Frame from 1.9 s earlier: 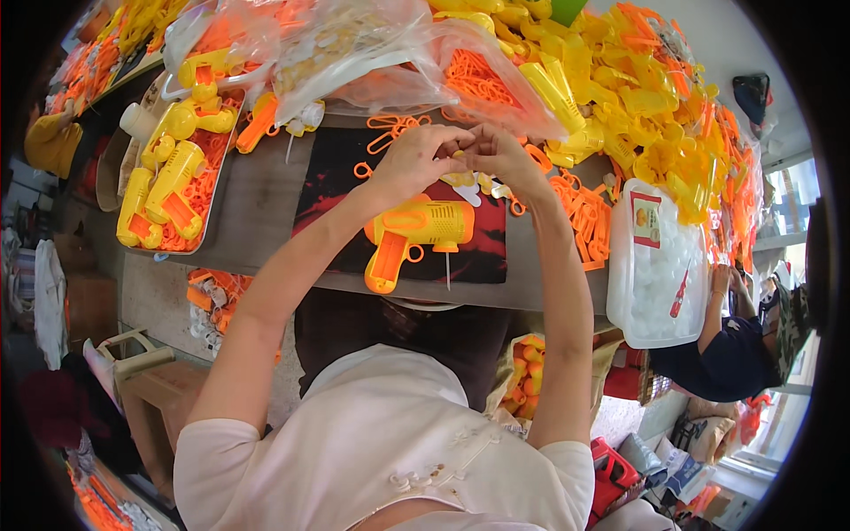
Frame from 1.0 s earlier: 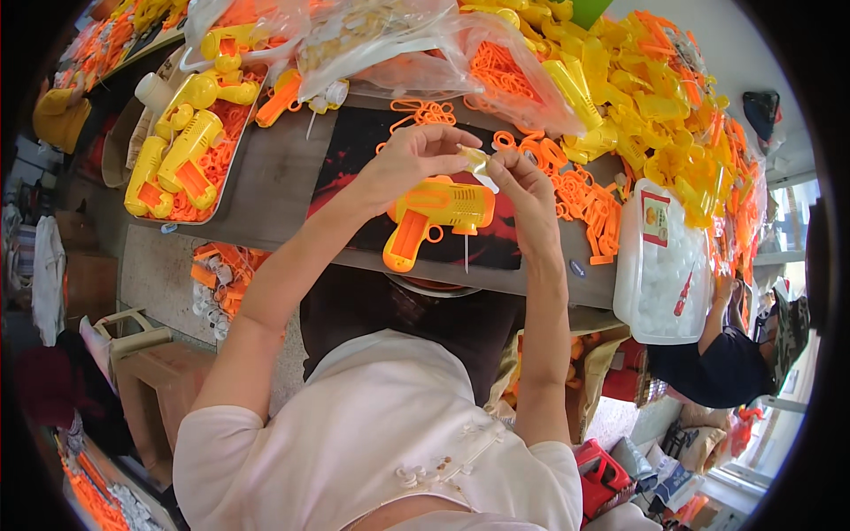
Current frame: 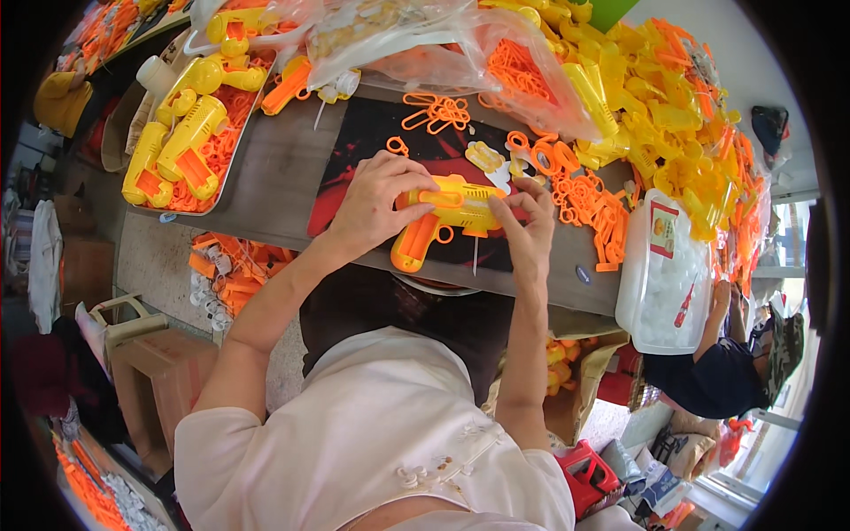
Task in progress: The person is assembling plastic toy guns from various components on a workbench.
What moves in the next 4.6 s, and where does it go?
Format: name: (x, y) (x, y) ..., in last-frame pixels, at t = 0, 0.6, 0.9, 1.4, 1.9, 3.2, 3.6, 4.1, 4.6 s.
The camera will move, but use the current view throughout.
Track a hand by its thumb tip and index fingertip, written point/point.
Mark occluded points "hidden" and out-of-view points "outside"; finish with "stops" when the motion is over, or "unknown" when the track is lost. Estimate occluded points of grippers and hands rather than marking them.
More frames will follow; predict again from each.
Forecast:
yellow toy gun: (446, 207) (444, 204) (445, 206) (445, 209) (421, 198) (438, 206) (445, 216) (456, 210) (462, 211)
left hand: (429, 211)/(432, 189) (432, 213)/(435, 193) (431, 215)/(435, 194) (422, 219)/(440, 205) (415, 223)/(409, 154) (424, 229)/(432, 178) (445, 210)/(448, 180) (452, 214)/(445, 189) (457, 211)/(458, 182)
right hand: (490, 204)/(498, 209) (455, 224)/(457, 203) (466, 221)/(462, 195) (461, 197)/(464, 174) (441, 215)/(444, 169) (462, 152)/(459, 149) (460, 204)/(468, 199) (502, 154)/(502, 144) (522, 151)/(522, 152)

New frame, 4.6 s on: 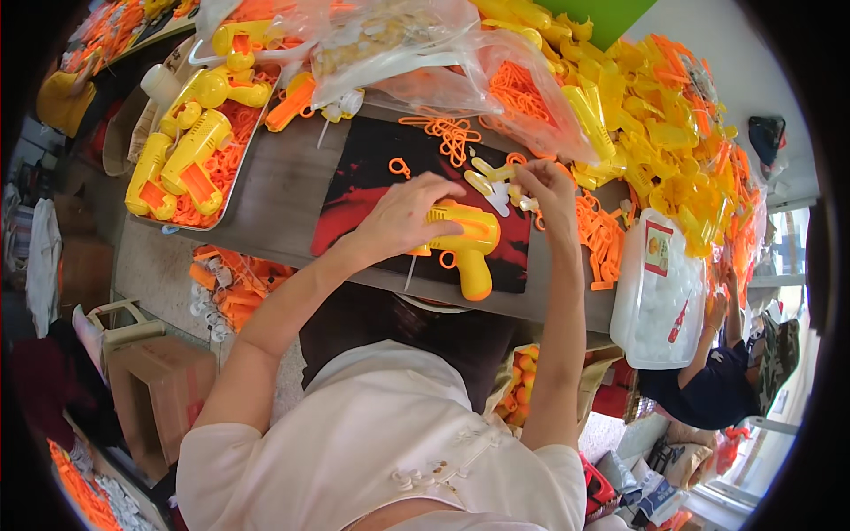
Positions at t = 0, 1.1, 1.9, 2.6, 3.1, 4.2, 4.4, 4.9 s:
yellow toy gun: (197, 154) (197, 154) (197, 154) (197, 154) (201, 145) (376, 176) (416, 186) (505, 231)
small gold sticker: (501, 173) (466, 232) (465, 232) hidden hidden hidden hidden hidden
orange nozzle ring: hidden hidden hidden hidden hidden (544, 171) (553, 177) (524, 228)
left hand: (456, 231)/(456, 203) (449, 241)/(450, 223) (449, 245)/(452, 229) (342, 218)/(354, 208) (205, 142)/(196, 129) (367, 179)/(361, 139) (427, 212)/(409, 156) (488, 260)/(509, 195)
right hand: (520, 171)/(520, 172) (489, 247)/(497, 252) (476, 236)/(473, 215) (556, 396)/(559, 395) (491, 261)/(492, 247) (544, 194)/(544, 181) (561, 194)/(556, 181) (538, 209)/(521, 196)

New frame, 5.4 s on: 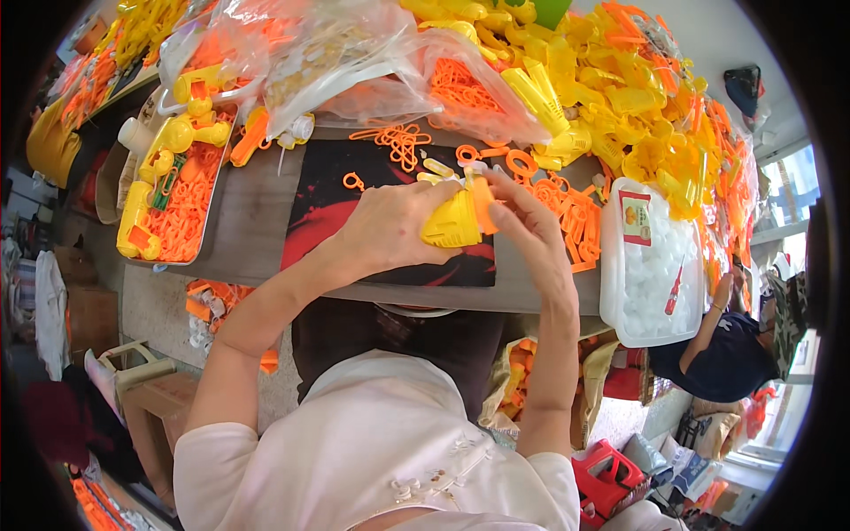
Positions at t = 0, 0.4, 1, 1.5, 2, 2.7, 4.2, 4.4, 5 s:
yellow toy gun: (452, 219) (448, 213) (440, 201) (435, 253) (419, 254) (360, 239) (365, 200) (395, 235) (411, 221)
orange nozzle ring: (485, 206) (478, 204) (473, 194) (458, 258) (443, 258) (354, 182) (320, 162) (350, 198) (353, 225)
left hand: (451, 253)/(456, 184) (452, 249)/(451, 182) (447, 234)/(449, 171) (427, 279)/(461, 212) (418, 281)/(450, 212) (328, 203)/(383, 188) (362, 219)/(328, 159) (373, 237)/(384, 185) (414, 249)/(400, 198)
right hand: (491, 205)/(484, 176) (467, 176)/(485, 202) (487, 189)/(460, 149) (444, 201)/(436, 190) (446, 202)/(424, 212) (495, 157)/(489, 147) (377, 237)/(395, 196) (412, 250)/(426, 215) (534, 204)/(550, 190)

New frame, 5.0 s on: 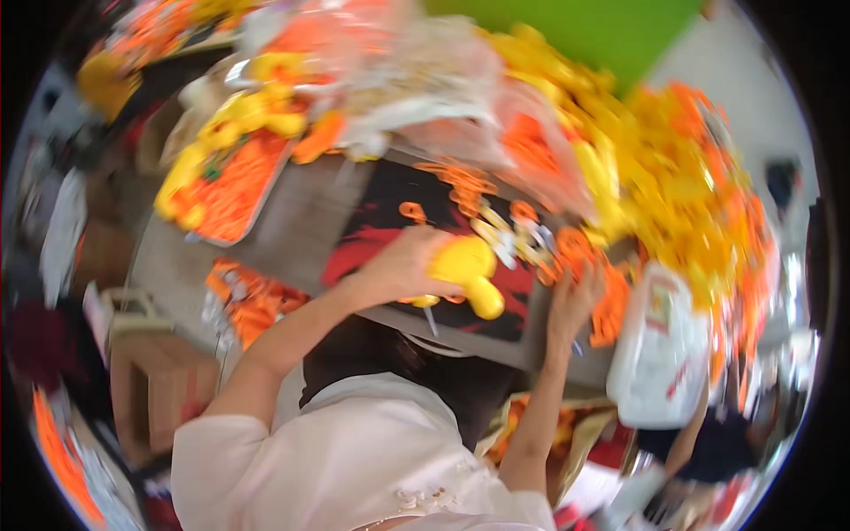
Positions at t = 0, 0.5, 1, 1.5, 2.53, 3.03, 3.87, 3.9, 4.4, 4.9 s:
yellow toy gun: (282, 69) (275, 69) (271, 58) (362, 208) (355, 209) stops
orange nozzle ring: (403, 256) (401, 279) (401, 279) (401, 279) (401, 279) (401, 279) (401, 279) (401, 279) (404, 280) (408, 282)
clear bag of orange parts: (339, 29) (339, 29) (339, 29) (329, 34) (329, 10) (331, 12) (336, 30) stops
handful of round orange caps: hidden hidden hidden hidden hidden (344, 69) (478, 194) (491, 207) (589, 264) (572, 226)
left hand: (452, 291)/(448, 238) (281, 70)/(269, 54) (271, 59)/(255, 42) (367, 201)/(372, 179) (363, 78)/(370, 59) (349, 80)/(354, 69) (478, 205)/(502, 195) (495, 216)/(516, 210) (571, 256)/(596, 239) (445, 241)/(437, 198)
right hand: (568, 269)/(586, 259) (572, 273)/(581, 262) (382, 123)/(340, 111) (399, 26)/(376, 5) outside outside (492, 198)/(493, 173) (508, 213)/(510, 190) (587, 272)/(608, 260) (585, 271)/(605, 258)

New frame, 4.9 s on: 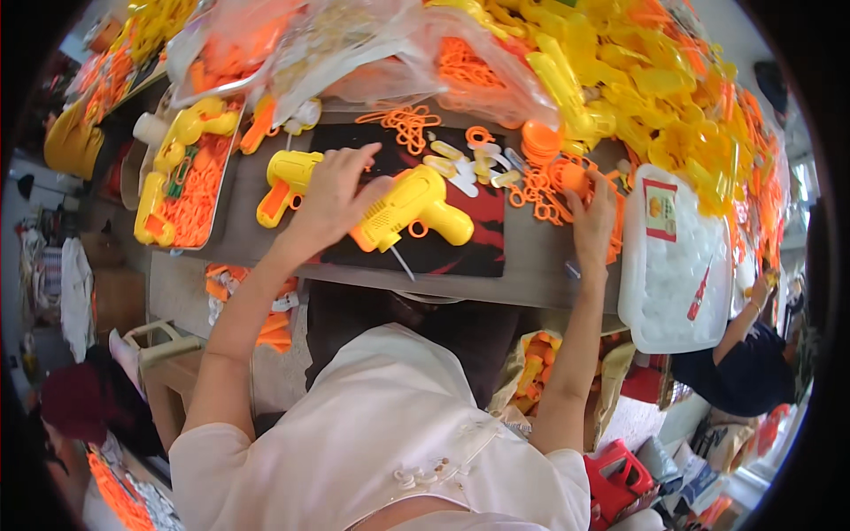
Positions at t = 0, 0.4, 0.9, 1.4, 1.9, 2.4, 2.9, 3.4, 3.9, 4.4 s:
yellow toy gun: (405, 206) (416, 202) (417, 226) (432, 280) (411, 250) (394, 231) (414, 228) (387, 217) stops
orange nozzle ring: (364, 236) hidden hidden hidden hidden (365, 291) (383, 283) (361, 255) stops
clear bag of gold stickers: (339, 42) (339, 42) (339, 42) (339, 42) (339, 42) (339, 42) (330, 40) (327, 28) (312, 15) (315, 14)
round orange cap: (572, 177) (519, 191) (436, 219) (429, 233) (422, 246) (394, 197) (420, 197) (399, 174) stops
handful of small orange caps: hidden hidden hidden hidden hidden hidden hidden (348, 74) (368, 55) (377, 61)
left hand: (393, 186)/(378, 145) (425, 228)/(415, 169) (431, 258)/(427, 189) (437, 294)/(452, 252) (413, 276)/(410, 217) (410, 242)/(393, 184) (431, 234)/(414, 180) (359, 127)/(361, 113) (381, 70)/(375, 46) (380, 71)/(391, 50)
right hand: (570, 189)/(589, 171) (514, 210)/(527, 175) (437, 241)/(443, 194) (424, 224)/(418, 227) (499, 197)/(490, 197) (547, 169)/(548, 153) (392, 84)/(382, 66) (362, 21)/(369, 33) outside outside

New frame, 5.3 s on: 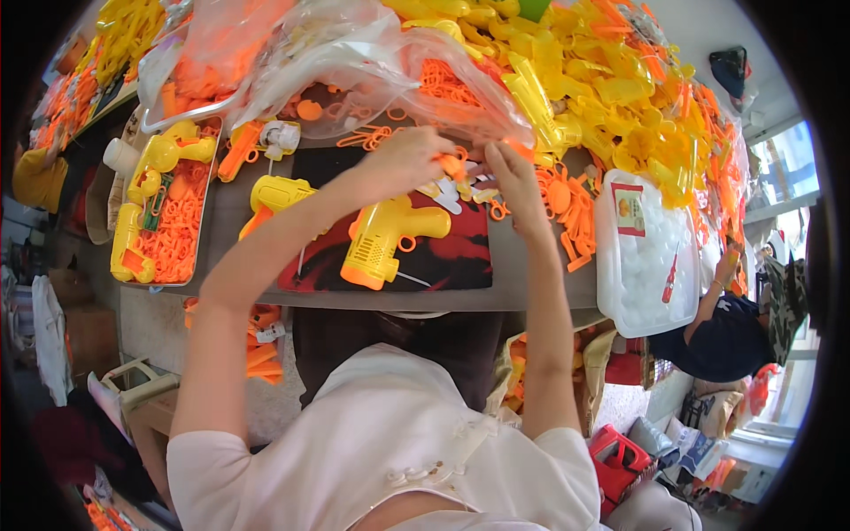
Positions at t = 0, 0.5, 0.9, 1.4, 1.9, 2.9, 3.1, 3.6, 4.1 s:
yellow toy gun: (381, 239) (382, 234) (399, 221) (390, 242) (391, 266) (402, 281) (420, 286) (370, 289) (354, 296)
orange nozzle ring: (361, 276) (359, 278) (366, 291) (374, 307) (367, 327) (383, 347) (374, 312) (355, 234) (341, 246)
round orange cap: hidden hidden (399, 192) (391, 209) (400, 234) (409, 248) (433, 275) hidden hidden
handful of small orange caps: (453, 165) (479, 165) (479, 165) (479, 165) (479, 165) (479, 165) (479, 165) (479, 165) hidden
small orange end cap: hidden hidden (502, 186) (468, 229) (471, 267) (479, 276) (471, 288) (453, 315) (427, 335)
left hand: (438, 163)/(449, 155) (406, 200)/(402, 155) (402, 234)/(369, 179) (408, 265)/(371, 217) (404, 289)/(388, 228) (420, 301)/(404, 251) (422, 309)/(412, 244) (372, 257)/(372, 241) (342, 269)/(351, 254)
right hand: (486, 147)/(473, 145) (517, 206)/(520, 193) (488, 202)/(499, 193) (475, 223)/(454, 200) (463, 228)/(425, 212) (491, 217)/(433, 212) (474, 224)/(437, 242) (455, 259)/(452, 263) (419, 127)/(420, 122)

